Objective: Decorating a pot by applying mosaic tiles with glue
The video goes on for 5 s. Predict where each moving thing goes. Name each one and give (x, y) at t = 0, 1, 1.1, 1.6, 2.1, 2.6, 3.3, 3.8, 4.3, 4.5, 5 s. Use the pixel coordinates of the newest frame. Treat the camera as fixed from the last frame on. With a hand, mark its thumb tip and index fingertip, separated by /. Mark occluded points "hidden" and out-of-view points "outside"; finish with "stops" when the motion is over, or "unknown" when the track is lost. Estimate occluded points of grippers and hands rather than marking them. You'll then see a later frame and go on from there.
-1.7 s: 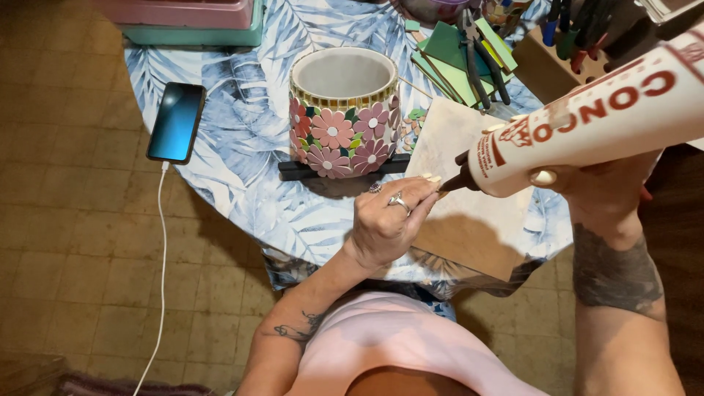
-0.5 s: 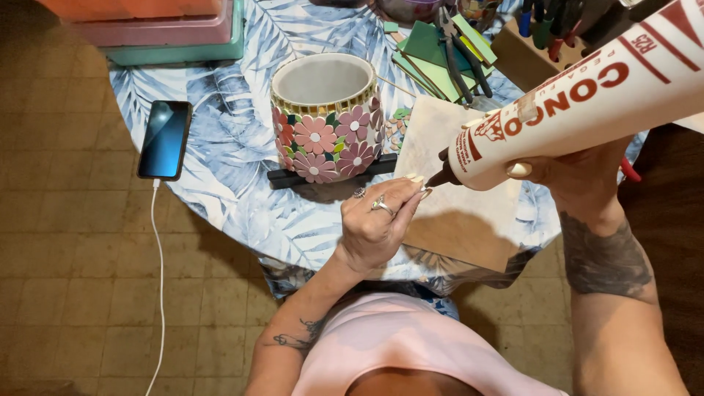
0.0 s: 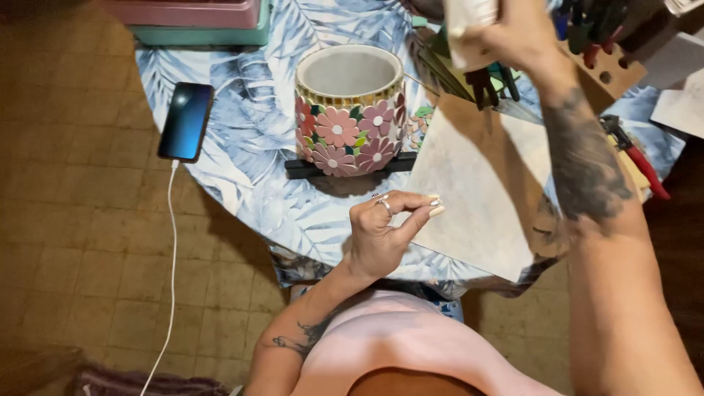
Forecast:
white glue bottle: (471, 31) (409, 47) stops
small dark green mosaic tile: (437, 204) (398, 181) (399, 180) (408, 176) (386, 155) (365, 146) hidden hidden (355, 146) stops
left hand: (433, 209)/(430, 203) (395, 182)/(403, 180) (393, 181)/(404, 180) (369, 187)/(405, 182) (356, 198)/(384, 184) (326, 197)/(350, 184) (328, 196)/(351, 186) (325, 198)/(349, 189) (330, 199)/(355, 190) (330, 185)/(348, 167) (352, 109)/(349, 84)
right hand: (459, 37)/(476, 5) (405, 188)/(399, 182) (409, 184)/(401, 182) (411, 178)/(410, 176) (381, 158)/(382, 153) (363, 150)/(365, 146) (369, 151)/(375, 144) (376, 160)/(365, 147) (375, 177)/(365, 151) (387, 184)/(375, 161) (378, 174)/(383, 146)

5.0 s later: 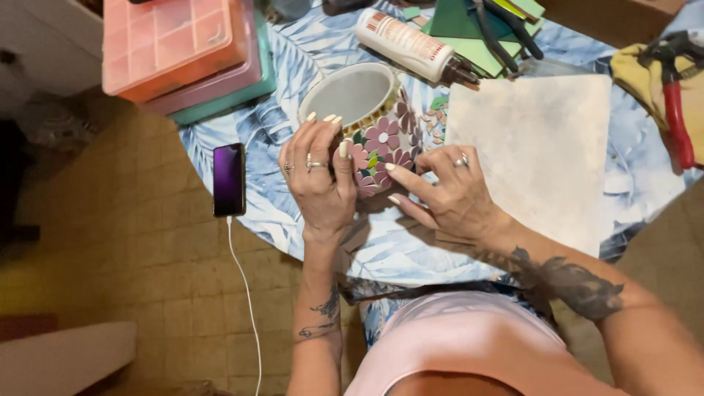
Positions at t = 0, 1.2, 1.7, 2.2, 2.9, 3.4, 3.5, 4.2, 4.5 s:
left hand: (346, 146)/(338, 123) (341, 154)/(337, 128) (419, 268)/(420, 246) (399, 284)/(399, 267) (364, 243)/(367, 236) (365, 246)/(369, 238) (367, 246)/(370, 238) (396, 227)/(389, 200) (433, 277)/(442, 262)
right hand: (394, 195)/(390, 167) (385, 196)/(383, 167) (423, 229)/(433, 229) (422, 233)/(453, 251) (369, 208)/(363, 170) (388, 213)/(402, 213) (395, 213)/(419, 211) (381, 157)/(337, 122) (391, 260)/(373, 251)

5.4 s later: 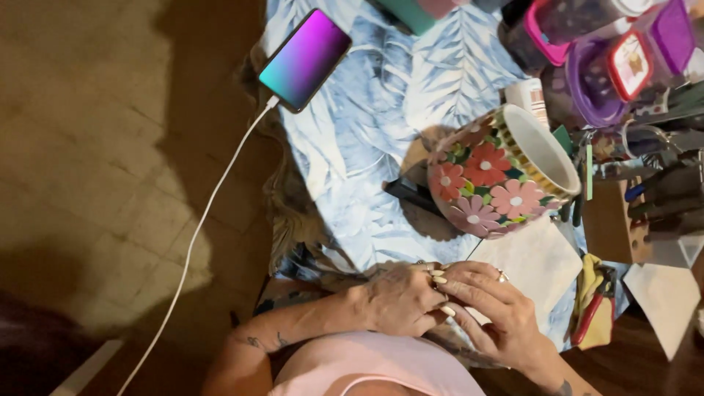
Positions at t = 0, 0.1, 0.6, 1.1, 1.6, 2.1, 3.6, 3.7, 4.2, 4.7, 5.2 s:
black support bar: (418, 196) (418, 196) (418, 196) (418, 196) (418, 196) (418, 196) (438, 201) (438, 200) (440, 202) (444, 206) (445, 207)
left hand: (451, 313)/(447, 299) (448, 311)/(445, 295) (446, 276)/(459, 241) (472, 273)/(476, 244) (482, 286)/(489, 239) (442, 243)/(438, 219) (427, 212)/(421, 193) stops
right hand: (450, 308)/(445, 282) (441, 305)/(436, 282) (536, 226)/(564, 166) (550, 231)/(541, 194) (544, 224)/(538, 201) (536, 222)/(540, 199) (514, 186)/(536, 171) (505, 186)/(527, 167) (490, 185)/(523, 169) (488, 185)/(521, 170) (492, 199)/(527, 178)

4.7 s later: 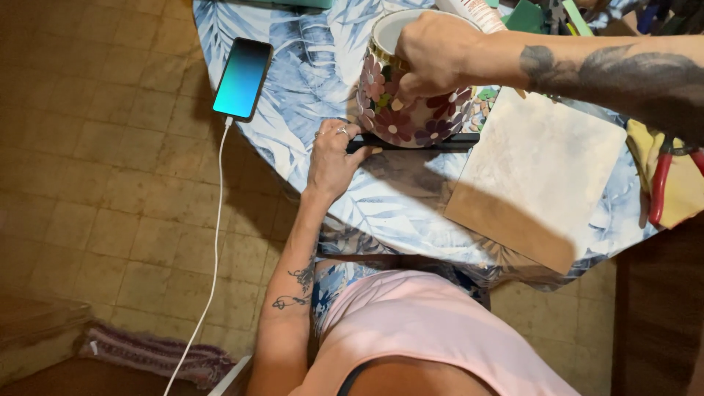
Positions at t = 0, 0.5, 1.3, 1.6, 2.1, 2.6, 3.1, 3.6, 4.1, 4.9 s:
white square board: (536, 178) (536, 178) (536, 178) (536, 178) (536, 178) (536, 178) (536, 178) (568, 190) (563, 185) (563, 185)
left hand: (374, 147)/(365, 132) (374, 148)/(364, 133) (372, 150)/(365, 141) (374, 149)/(368, 140) (375, 148)/(368, 140) (376, 148)/(368, 139) (385, 168)/(370, 152) (468, 215)/(473, 198) (462, 205)/(463, 193) (459, 203)/(460, 192)
right hand: (399, 99)/(426, 72) (403, 108)/(431, 75) (435, 175)/(426, 154) (431, 175)/(424, 154) (449, 151)/(460, 135) (451, 149)/(456, 142) (580, 148)/(605, 132) (626, 203)/(668, 188) (530, 159)/(528, 143) (484, 141)/(490, 129)

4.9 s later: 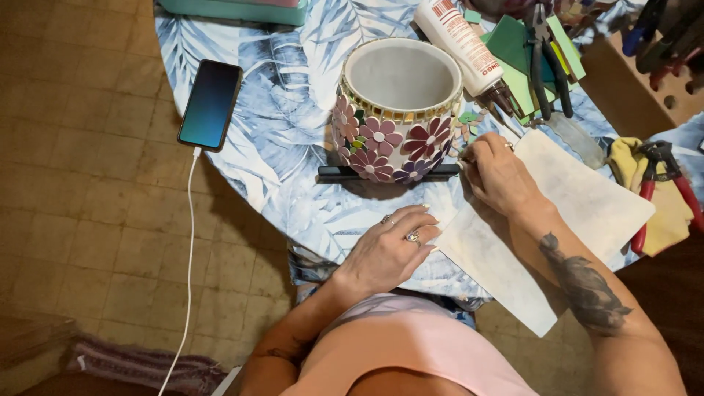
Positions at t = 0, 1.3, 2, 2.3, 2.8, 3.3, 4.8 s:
white glue bottle: (462, 46) (462, 46) (653, 63) (646, 196) (635, 207) (632, 209) (626, 206)
small green leaf tile: hidden (451, 237) (458, 218) (461, 212) stops
left hand: (433, 245)/(434, 233) (445, 245)/(452, 231) (455, 225)/(459, 211) (456, 218)/(460, 204) (460, 216)/(463, 207) stops
right hand: (464, 167)/(470, 155) (501, 81)/(512, 64) (638, 81)/(665, 31) (603, 228)/(653, 177) (584, 220)/(627, 172) (583, 215)/(627, 172) (587, 192)/(628, 168)

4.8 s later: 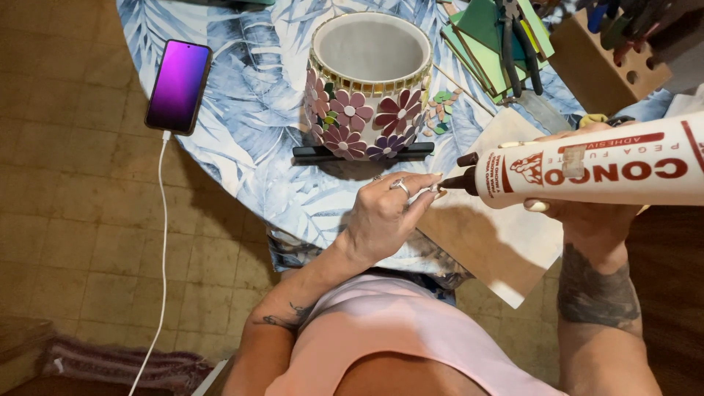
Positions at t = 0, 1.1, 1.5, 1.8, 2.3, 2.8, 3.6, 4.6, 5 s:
white glue bottle: (588, 167) (468, 26) (434, 25) stops
small green leaf tile: (437, 186) (408, 187) (398, 188) (393, 185) (392, 182) (363, 150) (360, 146) stops
left hand: (435, 191)/(437, 181) (417, 215)/(435, 210) (389, 191)/(408, 187) (388, 186)/(412, 178) (392, 184)/(412, 188) (370, 202)/(400, 199) (356, 194)/(353, 164) (354, 183)/(353, 157) (350, 183)/(349, 157)
right hand: (553, 157)/(591, 132) (460, 29)/(479, 9) (455, 15)/(478, 16) (412, 190)/(415, 169) (391, 192)/(395, 184) (370, 151)/(374, 148) (366, 147)/(370, 151) (379, 161)/(374, 159) (377, 159)/(370, 156)

